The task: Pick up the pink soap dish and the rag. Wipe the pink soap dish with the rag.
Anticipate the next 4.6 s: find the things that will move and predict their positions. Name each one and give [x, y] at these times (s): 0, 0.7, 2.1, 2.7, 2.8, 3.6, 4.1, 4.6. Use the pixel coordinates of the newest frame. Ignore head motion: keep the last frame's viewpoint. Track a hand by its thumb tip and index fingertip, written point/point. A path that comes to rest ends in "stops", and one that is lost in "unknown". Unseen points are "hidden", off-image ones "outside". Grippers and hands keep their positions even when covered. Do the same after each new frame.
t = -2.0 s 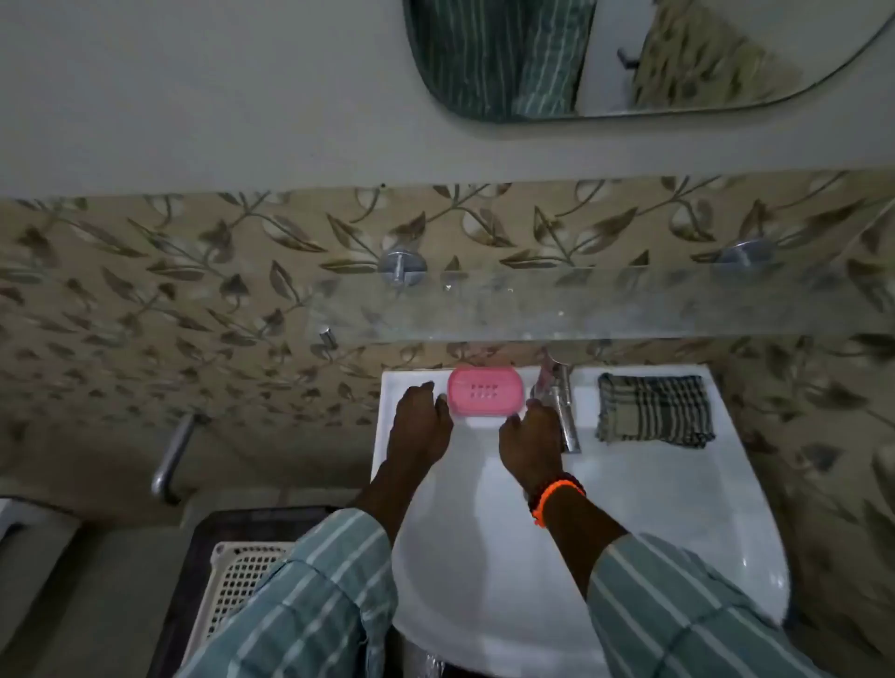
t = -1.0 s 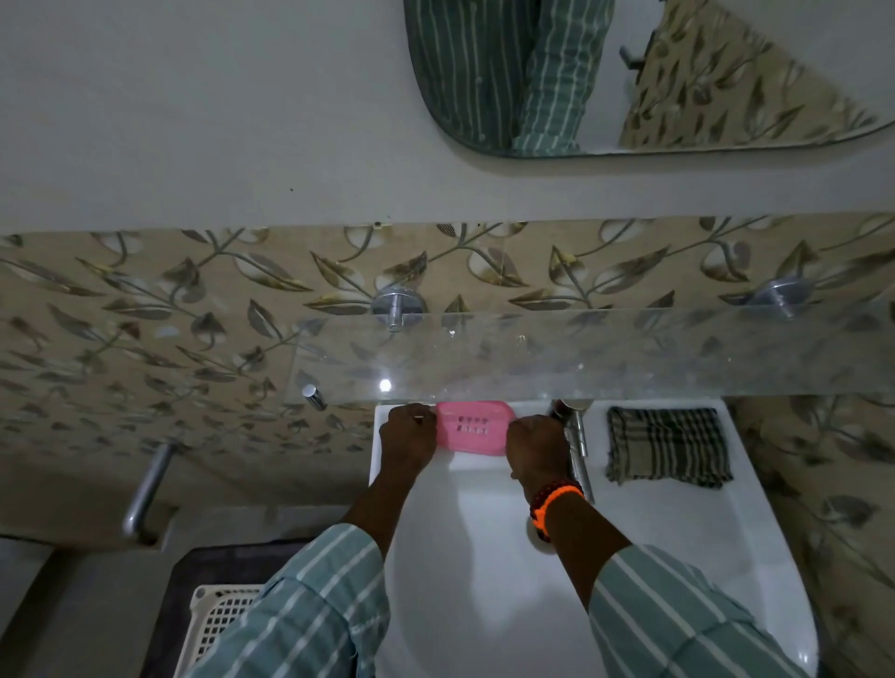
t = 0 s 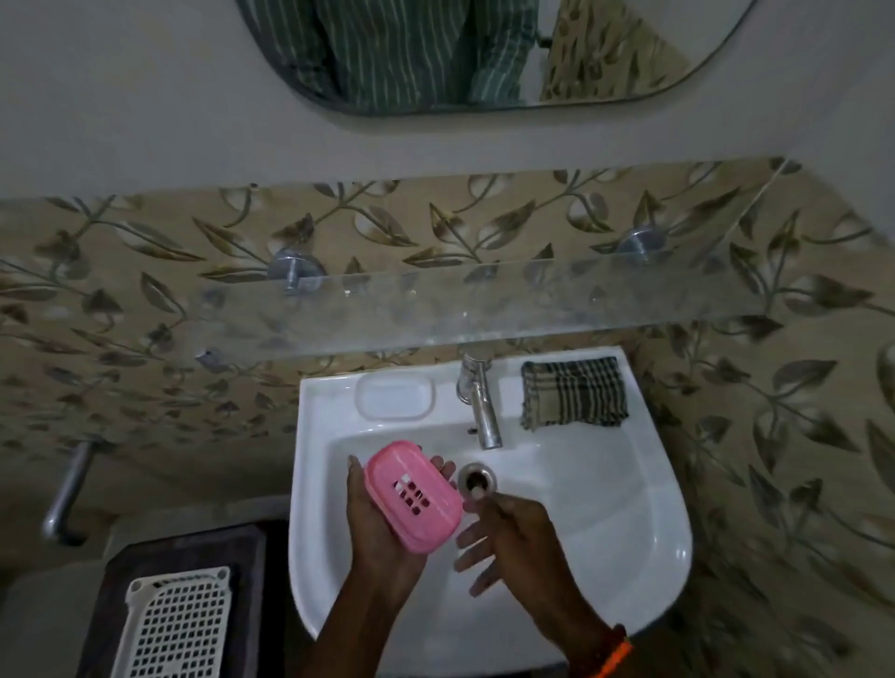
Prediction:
pink soap dish: [414, 496] [437, 505] [468, 619] [441, 626] [437, 621] [428, 629] [420, 637] [423, 639]
checkered rag: [573, 393] [586, 392] [471, 676] outside outside [469, 609] outside outside
left hand: [364, 457]/[427, 449] [391, 453]/[449, 465] [403, 532]/[477, 521] [384, 521]/[464, 517] [374, 516]/[459, 513] [380, 510]/[456, 521] [386, 494]/[462, 519] [401, 505]/[465, 547]
right hand: [476, 499]/[464, 511] [543, 387]/[555, 387] outside/[443, 672] outside outside [463, 664]/[452, 620] outside/[435, 671] [465, 621]/[460, 592]

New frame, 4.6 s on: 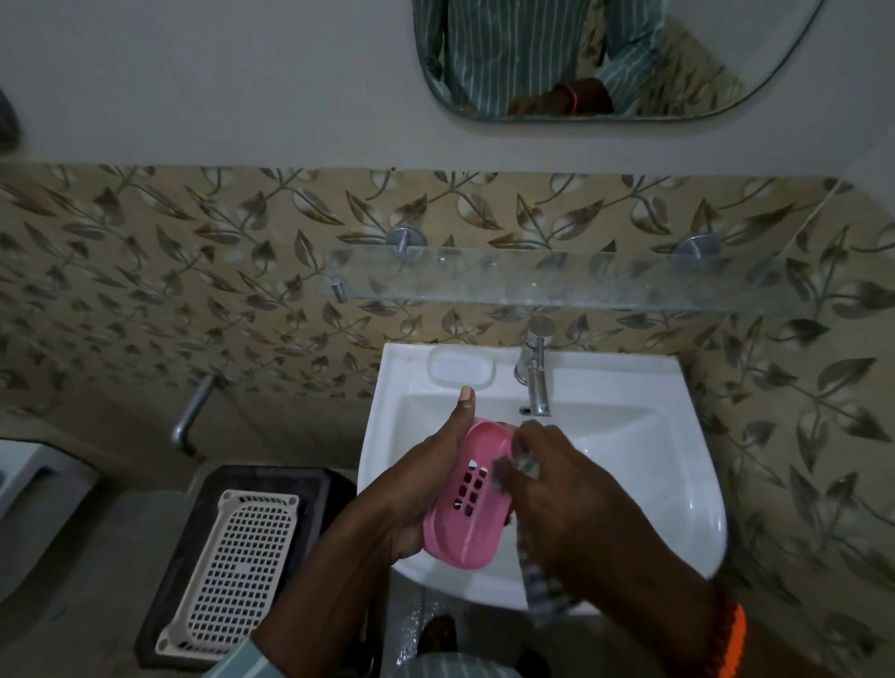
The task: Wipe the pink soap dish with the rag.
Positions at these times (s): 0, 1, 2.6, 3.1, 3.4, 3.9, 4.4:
pink soap dish: [471, 493] [472, 468] [491, 438] [494, 443] [495, 446] [498, 450] [493, 470]
checkered rag: [533, 538] hidden [472, 507] [482, 532] [488, 546] [499, 572] [491, 508]
left hand: [469, 392]/[510, 447] [486, 372]/[513, 419] [457, 377]/[514, 372] unknown
right hand: [505, 484]/[504, 466] [501, 453]/[501, 449] [490, 524]/[490, 507] unknown

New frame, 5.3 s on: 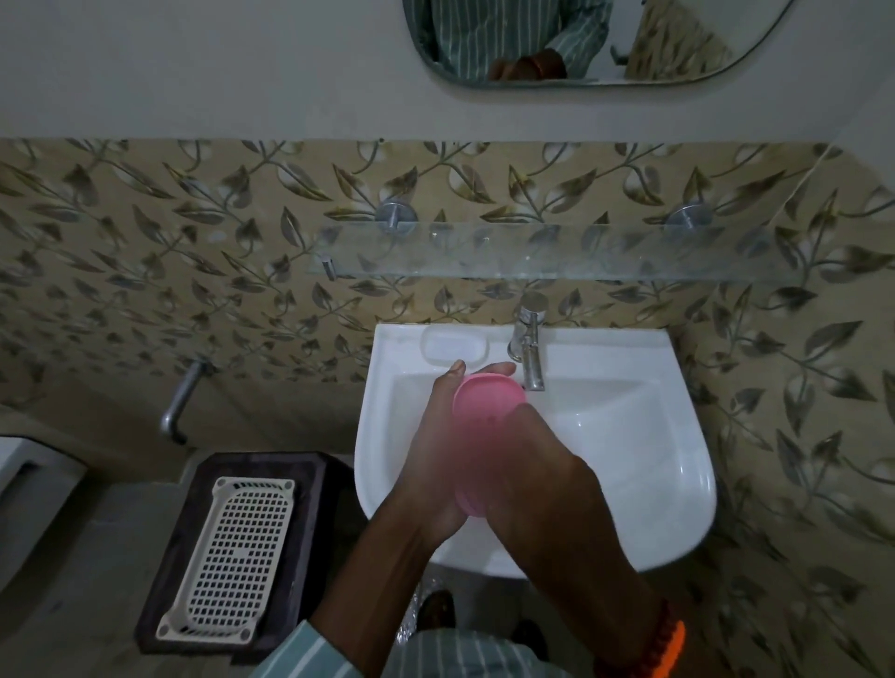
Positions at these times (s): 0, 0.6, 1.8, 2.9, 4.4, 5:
pink soap dish: [487, 440] [481, 464] [472, 449] [478, 447] [478, 459] [491, 456]
checkered rag: [499, 448] [504, 429] [512, 478] [554, 592] [502, 533] [508, 519]
left hand: [460, 369]/[515, 376] [478, 373]/[518, 407] [477, 347]/[511, 411] [479, 343]/[522, 396] [474, 398]/[519, 404] [452, 381]/[518, 389]
right hand: [482, 473]/[482, 447] [503, 453]/[501, 436] [510, 520]/[483, 496] [520, 520]/[502, 501] [511, 423]/[507, 412] [506, 465]/[514, 430]

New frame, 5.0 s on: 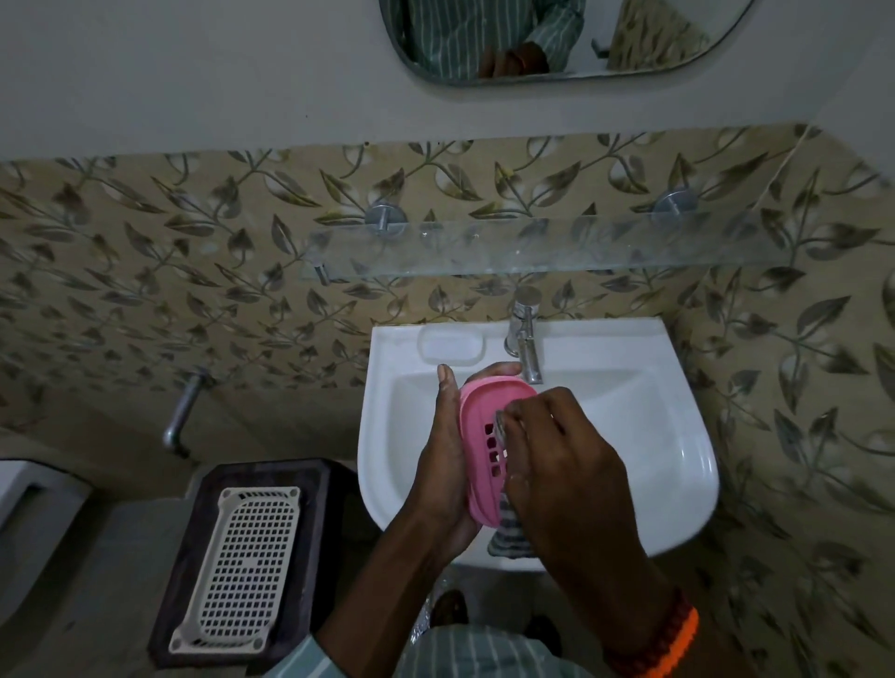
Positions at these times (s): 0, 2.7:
pink soap dish: [491, 449] [512, 480]
checkered rag: [510, 510] [534, 530]
left hand: [448, 377]/[514, 382] [534, 470]/[552, 442]
right hand: [505, 457]/[512, 422] [546, 480]/[531, 443]

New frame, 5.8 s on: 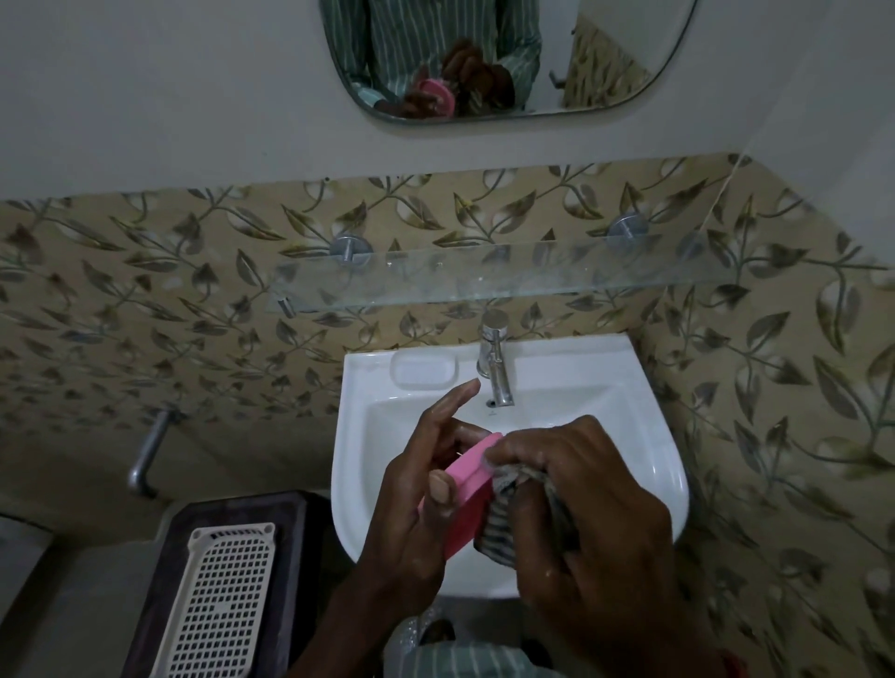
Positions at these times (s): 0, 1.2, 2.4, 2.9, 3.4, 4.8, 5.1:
pink soap dish: hidden [493, 480] [487, 452] [487, 465] [483, 458] [457, 472] [470, 486]
checkered rag: hidden [557, 485] [536, 495] [589, 481] [520, 499] [537, 490] [541, 474]

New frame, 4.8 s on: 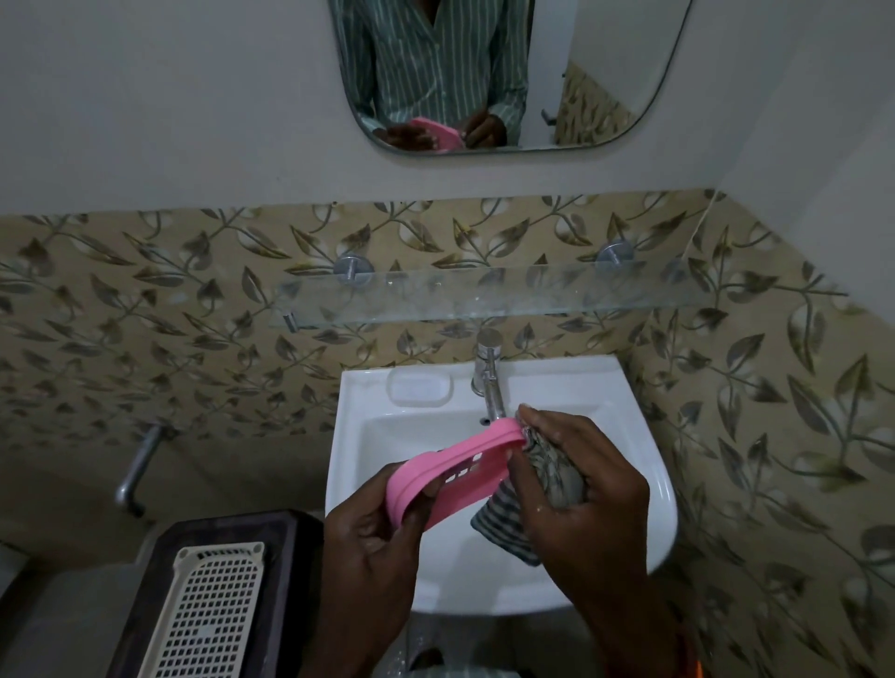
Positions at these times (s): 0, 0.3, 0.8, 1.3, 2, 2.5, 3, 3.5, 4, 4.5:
pink soap dish: [456, 474] [468, 489] [472, 480] [458, 492] [465, 495] [453, 503] [475, 489] [455, 486] [449, 480] [443, 481]
checkered rag: [531, 493] [535, 479] [529, 492] [500, 437] [522, 481] [492, 476] [539, 487] [499, 487] [510, 492] [504, 485]
left hand: [429, 483]/[443, 461] [485, 487]/[480, 445] [467, 474]/[477, 449] [464, 477]/[481, 449] [471, 486]/[486, 465] [466, 490]/[481, 471] [485, 492]/[477, 443] [467, 479]/[473, 450] [452, 482]/[453, 445] [448, 476]/[452, 437]
right hand: [516, 450]/[527, 406] [511, 458]/[513, 420] [545, 470]/[518, 426] [515, 485]/[483, 438] [519, 490]/[510, 424] [495, 495]/[481, 427] [502, 500]/[511, 423] [496, 518]/[502, 403] [487, 516]/[511, 412] [477, 517]/[507, 411]

